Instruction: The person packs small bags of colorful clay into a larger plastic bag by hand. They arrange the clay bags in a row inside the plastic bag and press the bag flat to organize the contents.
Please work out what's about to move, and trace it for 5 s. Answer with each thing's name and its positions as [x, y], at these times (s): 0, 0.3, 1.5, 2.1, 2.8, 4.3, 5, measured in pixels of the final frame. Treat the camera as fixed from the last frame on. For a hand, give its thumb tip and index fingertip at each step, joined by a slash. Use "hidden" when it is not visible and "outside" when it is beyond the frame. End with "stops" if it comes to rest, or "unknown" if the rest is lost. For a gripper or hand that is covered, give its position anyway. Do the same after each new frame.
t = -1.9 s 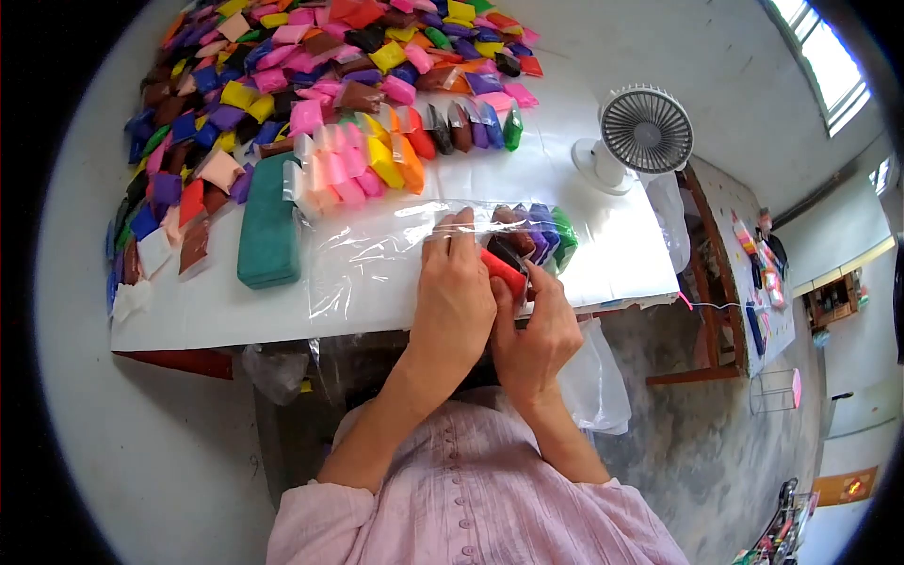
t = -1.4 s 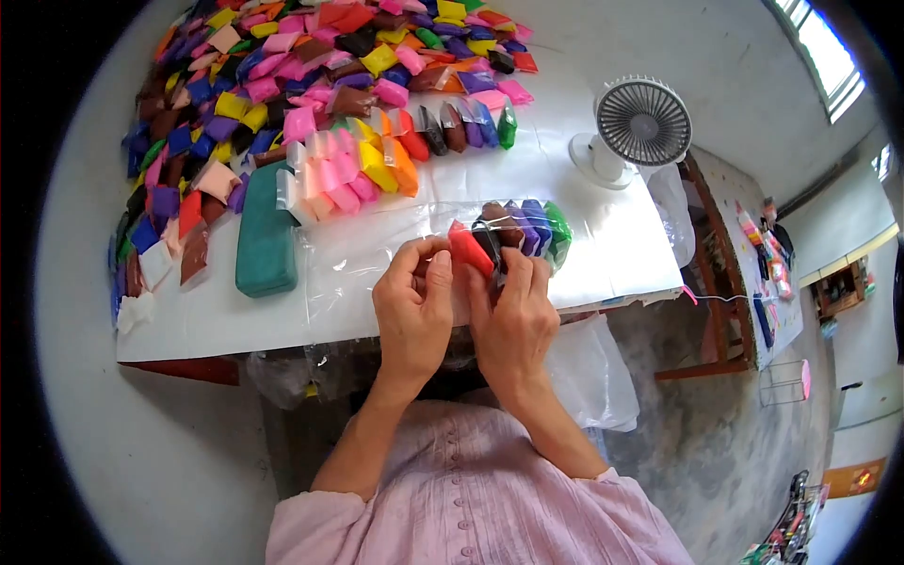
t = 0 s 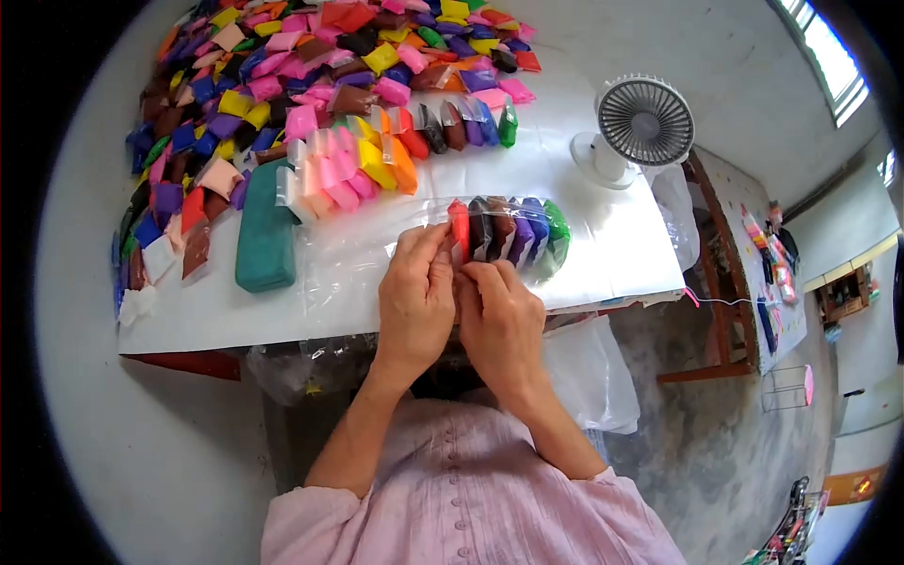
large clear plastic bag: [431, 263] [425, 259] [402, 262] [405, 266] [404, 271] [415, 271] [414, 269]
red and black clay packets: [469, 229] [466, 224] [453, 228] [457, 238] [459, 257] [463, 233] [463, 233]
yellow and orange clay packets: [387, 165] [387, 165] [394, 175] [395, 175] [432, 208] [442, 268] [428, 240]
left hand: [441, 253]/[443, 225] [446, 257]/[443, 230] [449, 264]/[441, 226] [448, 268]/[445, 230] [435, 264]/[447, 243] [401, 269]/[399, 259] [401, 270]/[395, 238]
right hand: [464, 281]/[467, 274] [464, 272]/[466, 263] [373, 145]/[408, 142] [377, 155]/[405, 139] [433, 207]/[457, 211] [434, 296]/[469, 269] [431, 283]/[442, 278]

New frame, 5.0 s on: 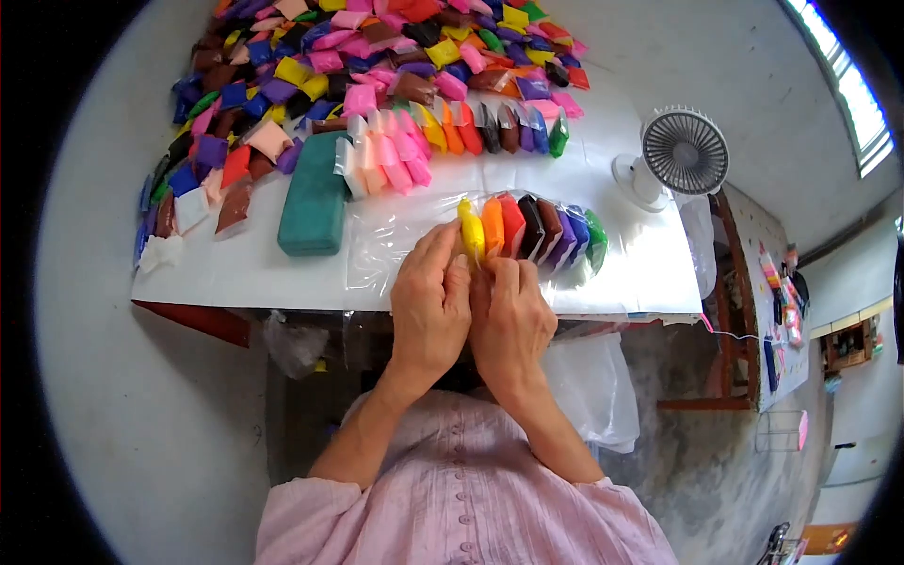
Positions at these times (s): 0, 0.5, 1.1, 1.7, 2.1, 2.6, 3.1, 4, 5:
large clear plastic bag: [466, 256] [471, 257] [472, 258] [473, 256] [471, 254] [453, 259] [449, 252] [449, 262] [453, 259]
yellow and orange clay packets: [482, 230] [480, 230] [482, 229] [482, 228] [479, 226] [466, 240] [464, 228] [471, 211] [471, 211]
pair of pink clay packets: [404, 162] [404, 162] [404, 162] [404, 162] [404, 162] [404, 162] [403, 158] [469, 228] [460, 246]
left hand: [455, 254]/[452, 224] [469, 263]/[452, 226] [461, 259]/[453, 223] [463, 260]/[452, 223] [462, 260]/[452, 222] [466, 270]/[454, 223] [463, 274]/[449, 221] [433, 269]/[430, 208] [426, 266]/[414, 212]
right hand: [479, 272]/[491, 269] [517, 271]/[530, 255] [486, 281]/[490, 273] [525, 264]/[532, 270] [554, 251]/[563, 268] [406, 146]/[451, 156] [390, 151]/[426, 146] [460, 230]/[475, 232] [458, 262]/[488, 230]

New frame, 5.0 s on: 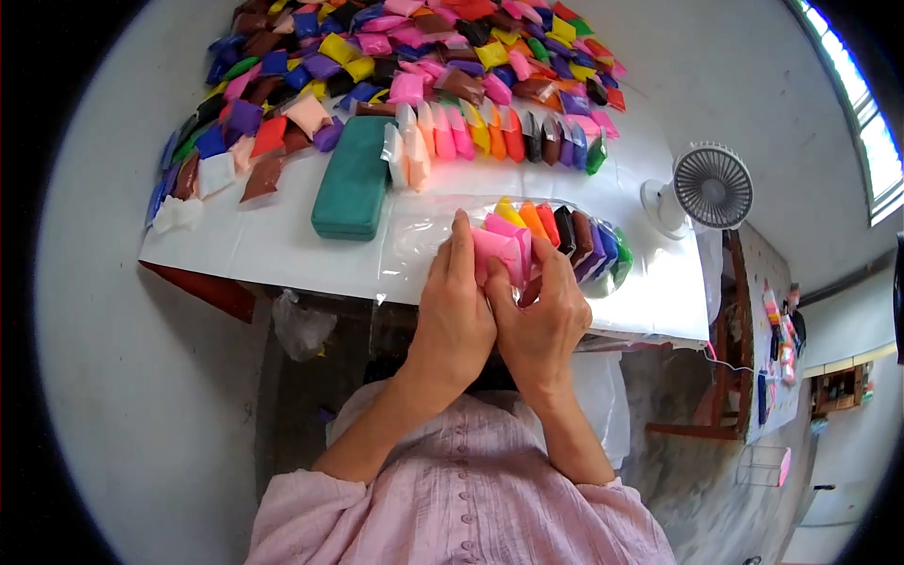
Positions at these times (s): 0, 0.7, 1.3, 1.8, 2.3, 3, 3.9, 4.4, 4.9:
pair of pink clay packets: [501, 250] [482, 231] [481, 221] [479, 224] [475, 246] [473, 230] [483, 211] stops
white and peach clay packets: [407, 157] [407, 157] [407, 157] [407, 157] [405, 165] [418, 131] [476, 247] [467, 248] [454, 244]
left hand: [469, 266]/[464, 210] [464, 257]/[457, 230] [475, 263]/[462, 225] [472, 265]/[458, 227] [475, 276]/[464, 225] [476, 275]/[470, 227] [445, 262]/[445, 203] [447, 274]/[438, 210] [412, 317]/[374, 266]
right hand: [500, 266]/[534, 239] [476, 271]/[511, 252] [494, 267]/[494, 254] [517, 269]/[522, 266] [382, 146]/[450, 165] [408, 136]/[446, 128] [477, 249]/[501, 252] [465, 256]/[494, 239] [458, 265]/[487, 234]

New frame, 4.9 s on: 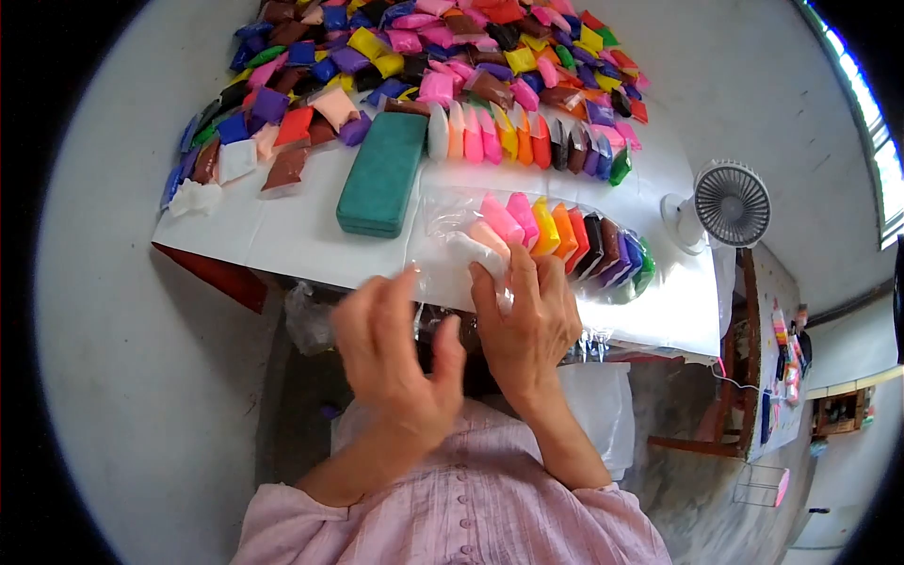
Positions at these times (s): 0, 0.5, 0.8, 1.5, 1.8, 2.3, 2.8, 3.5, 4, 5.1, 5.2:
large clear plastic bag: [528, 264] [527, 261] [529, 257] [533, 258] [538, 260] [548, 259] [553, 263] [543, 265] [551, 257] stops
white and peach clay packets: [482, 247] [468, 223] [468, 214] [469, 213] [469, 213] [469, 213] [469, 213] hidden hidden hidden hidden
left hand: [440, 318]/[407, 265] [439, 315]/[437, 323] [433, 316]/[435, 319] [426, 314]/[437, 329] [460, 330]/[469, 332] [463, 328]/[476, 346] [460, 328]/[476, 350] [550, 242]/[585, 150] [554, 256]/[591, 205] [560, 248]/[590, 216] [560, 249]/[592, 215]
right hand: [485, 269]/[516, 239] [459, 238]/[492, 241] [456, 234]/[489, 236] [451, 265]/[471, 266] [495, 272]/[513, 280] [559, 294]/[565, 297] [598, 285]/[600, 292] [602, 278]/[618, 190] [586, 272]/[606, 208] [580, 253]/[604, 212] [582, 252]/[603, 213]

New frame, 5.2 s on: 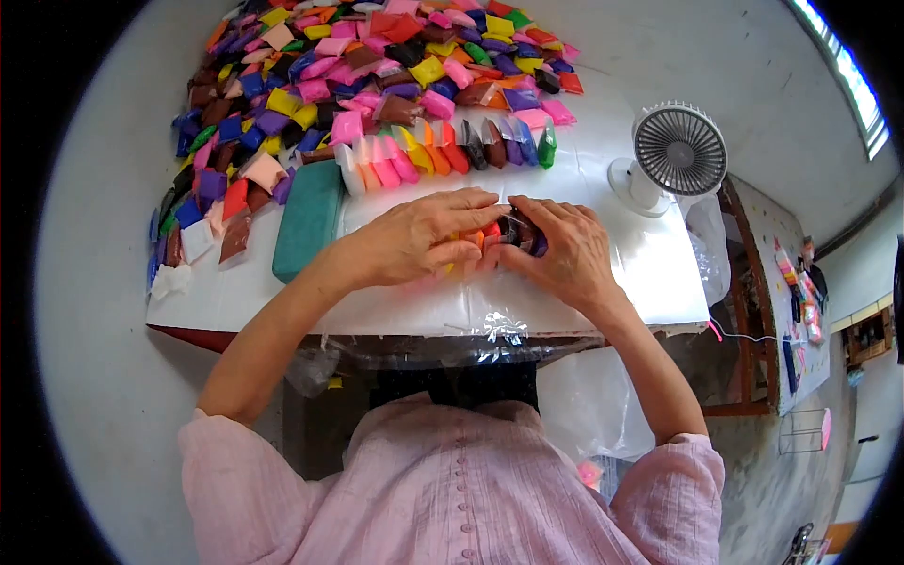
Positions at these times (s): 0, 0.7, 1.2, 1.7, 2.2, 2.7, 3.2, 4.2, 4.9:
large clear plastic bag: [463, 263] [458, 270] [458, 268] [456, 268] [458, 268] [459, 267] [456, 268] [451, 281] [445, 256]
yellow and orange clay packets: [463, 242] [459, 235] [463, 241] [461, 236] [461, 236] [461, 236] [462, 248] [464, 261] [461, 253]
pair of pink clay packets: [418, 236] [418, 236] [426, 248] [416, 249] [416, 245] [401, 254] stops
left hand: [471, 254]/[501, 209] [464, 257]/[489, 195] [440, 264]/[471, 198] [389, 277]/[431, 185] [400, 270]/[429, 182] [454, 260]/[475, 171] [459, 253]/[497, 213] [464, 257]/[499, 227] [466, 250]/[486, 228]
right hand: [505, 249]/[519, 202] [503, 249]/[516, 202] [500, 250]/[517, 202] [500, 250]/[518, 203] [497, 250]/[517, 203] [497, 252]/[517, 203] [504, 249]/[512, 203] [512, 342]/[504, 317] [501, 235]/[502, 233]

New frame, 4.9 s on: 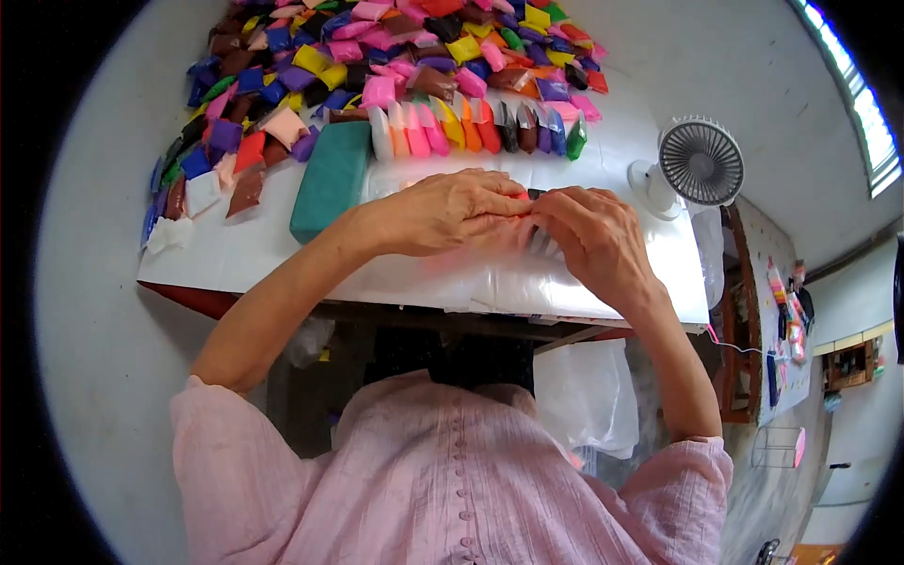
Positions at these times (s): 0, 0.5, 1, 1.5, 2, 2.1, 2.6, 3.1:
large clear plastic bag: [483, 230] [489, 230] [495, 223] [497, 226] [495, 227] [495, 227] [495, 220] [507, 221]
left hand: [504, 227]/[523, 208] [518, 220]/[500, 203] [492, 197]/[474, 195] [476, 199]/[450, 181] [482, 200]/[455, 193] [476, 199]/[451, 191] [502, 134]/[466, 132] [538, 204]/[525, 187]
right hand: [544, 216]/[545, 214] [545, 204]/[552, 207] [547, 193]/[556, 202] [527, 203]/[563, 208] [521, 200]/[570, 202] [538, 201]/[574, 200] [544, 204]/[573, 202] [573, 197]/[591, 198]

